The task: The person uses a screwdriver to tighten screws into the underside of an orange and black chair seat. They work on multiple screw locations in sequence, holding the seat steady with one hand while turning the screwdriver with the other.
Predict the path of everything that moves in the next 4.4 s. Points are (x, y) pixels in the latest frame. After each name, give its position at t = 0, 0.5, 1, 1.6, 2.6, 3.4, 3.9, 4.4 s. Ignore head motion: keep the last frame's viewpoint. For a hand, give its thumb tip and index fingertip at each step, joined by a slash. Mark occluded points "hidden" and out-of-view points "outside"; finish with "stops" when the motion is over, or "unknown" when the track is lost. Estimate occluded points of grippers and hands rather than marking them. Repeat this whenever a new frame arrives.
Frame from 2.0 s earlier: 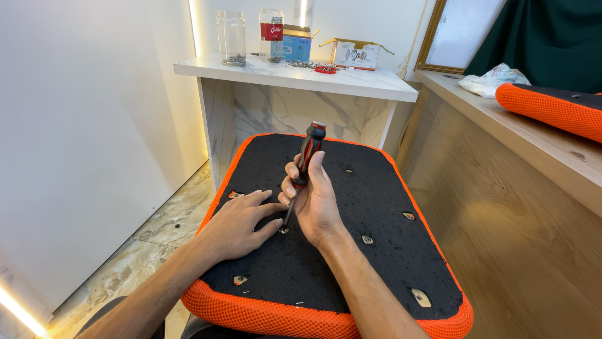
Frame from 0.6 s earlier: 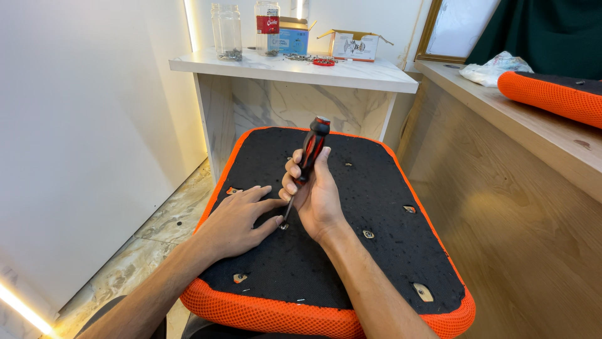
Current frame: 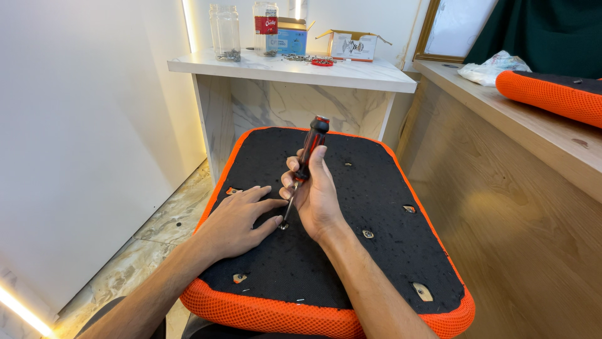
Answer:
left hand: (279, 222)/(280, 205) (279, 222)/(278, 205) (279, 222)/(280, 204) (279, 222)/(280, 204) (278, 221)/(280, 203) (276, 228)/(279, 217) stops

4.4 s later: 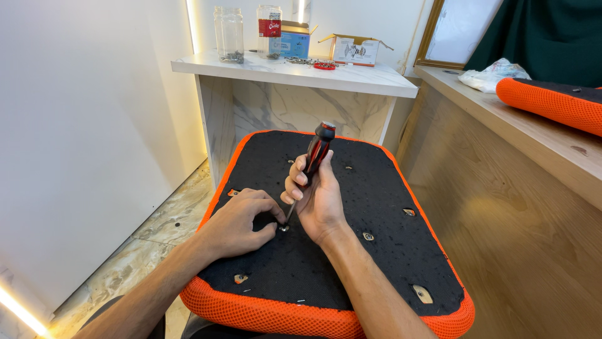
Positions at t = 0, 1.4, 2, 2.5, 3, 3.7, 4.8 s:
red and black screwdriver: (310, 166) (325, 173) (338, 183) (351, 175) (412, 198) (407, 199) (420, 196)
silver screw: (283, 228) (283, 227) hidden hidden (284, 220) hidden (287, 210)
left hand: (273, 229)/(280, 222) (277, 228)/(281, 218) (282, 230)/(276, 225) (281, 234)/(277, 223) (282, 218)/(278, 212) (285, 218)/(287, 211) (375, 258)/(366, 233)
right hand: (333, 143)/(299, 163) (353, 158)/(322, 162) (357, 159)/(342, 170) (378, 153)/(356, 157) (433, 182)/(418, 184) (428, 183)/(413, 186) (449, 185)/(433, 178)

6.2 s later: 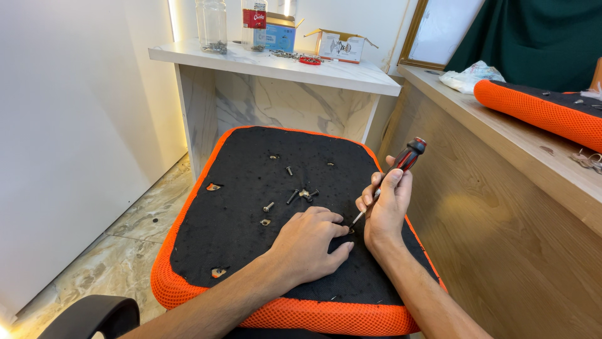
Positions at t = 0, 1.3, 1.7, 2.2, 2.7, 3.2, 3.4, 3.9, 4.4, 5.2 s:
red and black screwdriver: (391, 177) (382, 171) (381, 172) (383, 175) (388, 187) (391, 196) (393, 197) (408, 179) (432, 177) (388, 176)
left hand: (348, 249)/(344, 232) (342, 256)/(343, 231) (328, 235)/(326, 213) (278, 207)/(275, 185) (346, 237)/(344, 221) (350, 231)/(350, 226) (353, 231)/(352, 221) (349, 229)/(351, 220) (346, 228)/(342, 219) (348, 228)/(341, 220)
right hand: (399, 168)/(388, 159) (369, 169)/(368, 173) (382, 169)/(370, 172) (378, 170)/(372, 173) (400, 178)/(379, 177) (410, 186)/(386, 184) (412, 188)/(387, 184) (414, 174)/(394, 170) (425, 174)/(409, 176) (378, 179)/(372, 183)

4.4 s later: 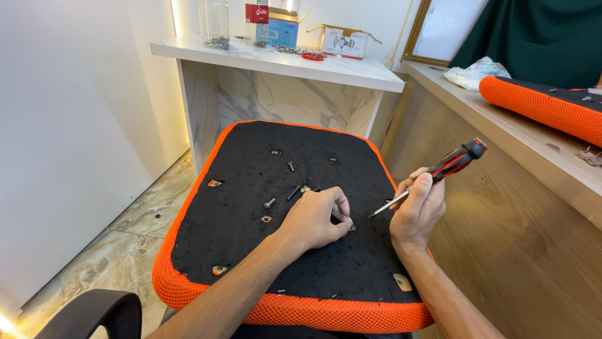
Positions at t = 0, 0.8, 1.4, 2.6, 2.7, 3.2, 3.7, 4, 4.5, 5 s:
red and black screwdriver: (435, 174) (390, 173) (384, 172) (377, 167) (374, 168) (373, 171) (375, 168) (375, 172) (369, 171) (371, 168)
left hand: (347, 226)/(343, 216) (348, 226)/(342, 217) (346, 226)/(342, 218) (355, 230)/(351, 219) (356, 229)/(351, 219) (356, 230)/(351, 221) stops
right hand: (427, 171)/(411, 173) (379, 177)/(373, 180) (374, 176)/(370, 179) (376, 163)/(381, 117) (365, 167)/(381, 122) (355, 170)/(378, 126) (363, 167)/(375, 116) (361, 169)/(385, 124) (353, 176)/(367, 121) (356, 175)/(371, 119)

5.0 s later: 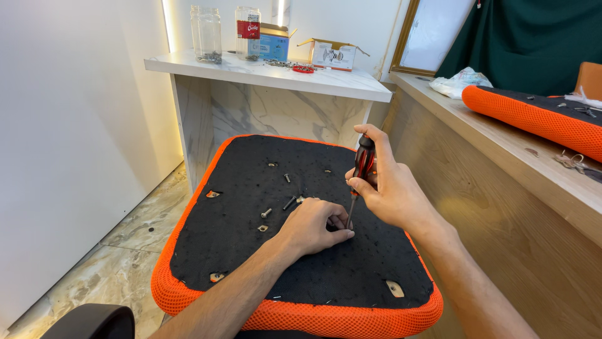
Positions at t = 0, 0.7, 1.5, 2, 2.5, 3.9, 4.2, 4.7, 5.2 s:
right hand: (347, 180)/(359, 126) (350, 175)/(368, 120) (347, 184)/(354, 129) (346, 187)/(364, 134) (341, 187)/(358, 135) (355, 179)/(375, 124) (346, 179)/(372, 128) (349, 175)/(372, 124) (351, 179)/(365, 125)

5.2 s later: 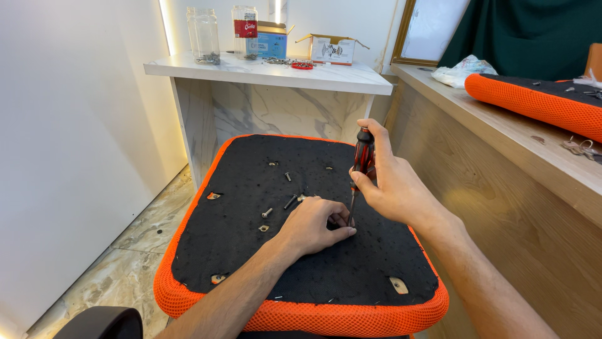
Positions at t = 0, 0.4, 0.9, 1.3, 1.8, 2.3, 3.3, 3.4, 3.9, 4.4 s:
red and black screwdriver: (360, 167) (361, 167) (354, 169) (362, 169) (353, 166) (362, 168) (371, 170) stops
left hand: (353, 233)/(349, 225) (352, 232)/(349, 226) (353, 233)/(348, 226) (352, 232)/(349, 224) (354, 232)/(349, 227) (353, 233)/(349, 225) (350, 236)/(350, 223) (346, 237)/(351, 222) (340, 229)/(348, 216) (341, 223)/(347, 215)
right hand: (350, 175)/(362, 120) (352, 182)/(365, 120) (342, 179)/(364, 129) (344, 173)/(370, 126) (340, 163)/(354, 121) (349, 168)/(360, 115) (361, 182)/(383, 132) (362, 175)/(385, 123) (367, 173)/(382, 125) (362, 178)/(386, 128)

